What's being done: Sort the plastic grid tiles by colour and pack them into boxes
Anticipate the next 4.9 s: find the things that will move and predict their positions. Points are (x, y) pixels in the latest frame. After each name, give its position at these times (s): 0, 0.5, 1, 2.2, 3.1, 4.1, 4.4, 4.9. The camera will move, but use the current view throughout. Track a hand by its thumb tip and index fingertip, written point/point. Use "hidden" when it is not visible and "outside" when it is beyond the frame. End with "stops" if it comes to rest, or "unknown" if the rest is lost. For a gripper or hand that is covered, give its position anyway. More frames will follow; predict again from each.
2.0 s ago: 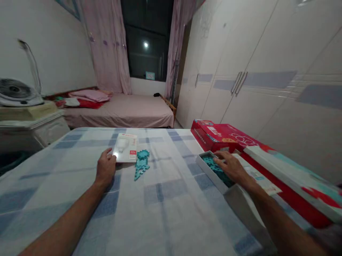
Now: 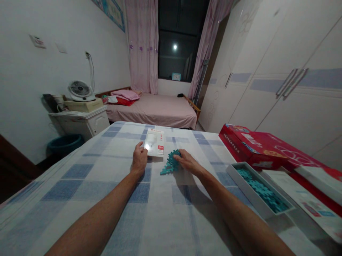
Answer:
white card with light bulb print: (155, 143) (155, 142) (156, 144) (164, 144) (336, 187) (299, 197) (300, 195) (313, 201)
small bunch of teal grid tiles: (172, 163) (169, 165) (163, 185) (273, 198) hidden hidden hidden hidden
white card with blue and pink print: (306, 201) (306, 201) (306, 201) (306, 201) (306, 201) (306, 201) (302, 199) (317, 204)
left hand: (145, 150)/(143, 142) (145, 150)/(143, 142) (146, 150)/(144, 142) (147, 150)/(144, 142) (223, 177)/(216, 166) (250, 193)/(239, 176) (237, 170)/(231, 163) (250, 175)/(245, 165)
right hand: (173, 157)/(175, 161) (173, 162)/(174, 163) (166, 185)/(165, 181) (274, 196)/(268, 191) (271, 215)/(265, 202) (287, 205)/(289, 191) (313, 225)/(323, 212) (334, 229)/(338, 220)

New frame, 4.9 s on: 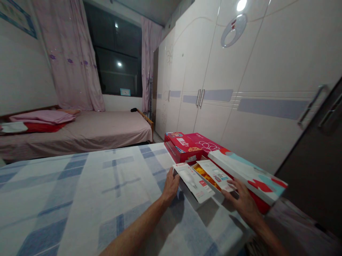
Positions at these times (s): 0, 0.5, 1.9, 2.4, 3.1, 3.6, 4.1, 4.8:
white card with light bulb print: (193, 181) hidden (184, 183) stops
right hand: (223, 189)/(226, 181) (218, 182)/(220, 178) (221, 187)/(222, 176) (196, 196)/(199, 177) (197, 197)/(202, 182) (140, 186)/(136, 187) (139, 192)/(134, 194) (138, 193)/(133, 195)

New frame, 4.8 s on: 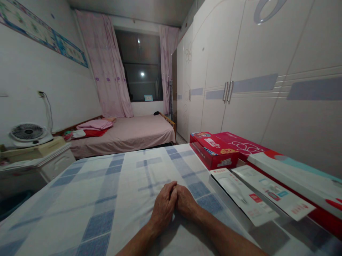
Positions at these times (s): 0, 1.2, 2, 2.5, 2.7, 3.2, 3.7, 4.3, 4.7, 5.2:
white card with light bulb print: (241, 195) (241, 195) (229, 187) (230, 184) (201, 184) (140, 164) (131, 165) stops
pile of teal grid tiles: hidden hidden hidden (218, 192) (218, 192) (218, 192) (218, 192) (211, 186) (128, 197) (64, 208)
small white box with grey interior: (235, 208) (235, 208) (235, 208) (235, 208) (235, 208) (230, 202) (227, 198) (208, 198) (99, 227) (56, 218)
left hand: (175, 189)/(178, 183) (176, 189)/(178, 183) (173, 187)/(175, 181) (174, 188)/(177, 181) (181, 189)/(185, 184) (135, 167)/(136, 165) (133, 173)/(133, 166) (179, 215)/(181, 203) (132, 194)/(157, 191) (60, 206)/(77, 202)
right hand: (170, 196)/(165, 197) (170, 196)/(165, 195) (235, 203)/(235, 188) (242, 198)/(239, 183) (215, 191)/(206, 179) unknown

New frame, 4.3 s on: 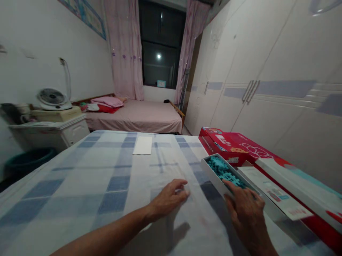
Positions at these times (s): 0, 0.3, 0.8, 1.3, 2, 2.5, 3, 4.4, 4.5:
pile of teal grid tiles: (224, 173) (157, 164) (99, 163) (86, 169) (75, 179) stops
small white box with grey interior: (223, 180) (154, 174) (98, 167) (71, 172) (69, 158) (101, 158) (126, 142) (129, 142) (129, 142)
left hand: (188, 190)/(189, 182) (153, 164)/(172, 168) (92, 162)/(104, 162) (75, 163)/(76, 169) (69, 160)/(58, 150) (90, 156)/(106, 153) (120, 149)/(134, 151) (157, 175)/(160, 176) (157, 175)/(160, 176)
right hand: (228, 196)/(223, 183) (172, 184)/(166, 171) (159, 180)/(159, 168) (168, 180)/(166, 175) (168, 181)/(165, 177) stops

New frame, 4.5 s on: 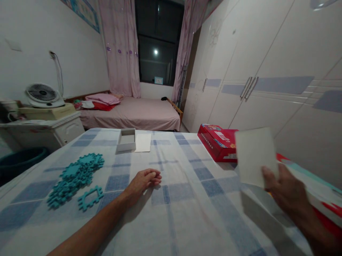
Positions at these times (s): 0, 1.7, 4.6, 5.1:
long white box: (265, 201) (214, 174) (62, 152) (21, 142)
pile of yellow grid tiles: (270, 192) (216, 165) (93, 179) (87, 185)
left hand: (157, 173)/(160, 175) (167, 176)/(170, 174) (78, 134)/(70, 126) (7, 120)/(34, 119)

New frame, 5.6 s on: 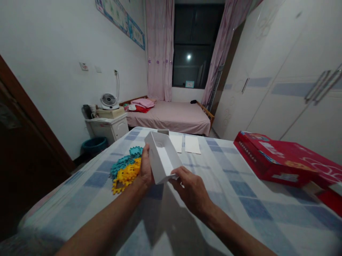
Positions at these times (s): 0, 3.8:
long white box: (163, 156) (187, 141)
left hand: (150, 144)/(164, 146) (182, 166)/(184, 169)
right hand: (172, 180)/(170, 179) (326, 188)/(326, 176)

